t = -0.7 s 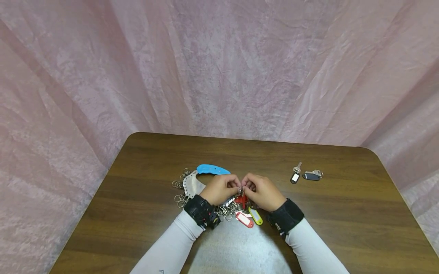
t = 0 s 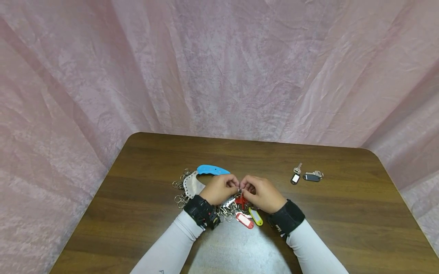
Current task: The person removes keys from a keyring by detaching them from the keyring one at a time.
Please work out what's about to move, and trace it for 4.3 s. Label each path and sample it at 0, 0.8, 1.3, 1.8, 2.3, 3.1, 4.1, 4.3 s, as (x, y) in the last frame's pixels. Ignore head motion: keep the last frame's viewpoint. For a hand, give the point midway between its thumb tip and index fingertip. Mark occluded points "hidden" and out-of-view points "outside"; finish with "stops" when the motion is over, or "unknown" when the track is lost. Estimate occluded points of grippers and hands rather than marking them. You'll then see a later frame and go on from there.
key with red tag: (242, 199) (244, 199) (244, 198) (242, 200) (242, 200) (243, 198) (246, 189) (252, 184)
right hand: (240, 189) (240, 188) (241, 187) (241, 189) (239, 189) (241, 187) (246, 182) (251, 178)

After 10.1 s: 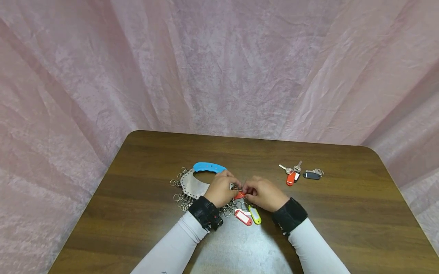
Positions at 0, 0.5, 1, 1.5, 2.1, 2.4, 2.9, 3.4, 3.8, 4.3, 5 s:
right hand: (244, 194) (245, 196) (245, 190) (244, 192) (244, 191) (244, 190) (245, 185) (245, 182) (241, 183) stops

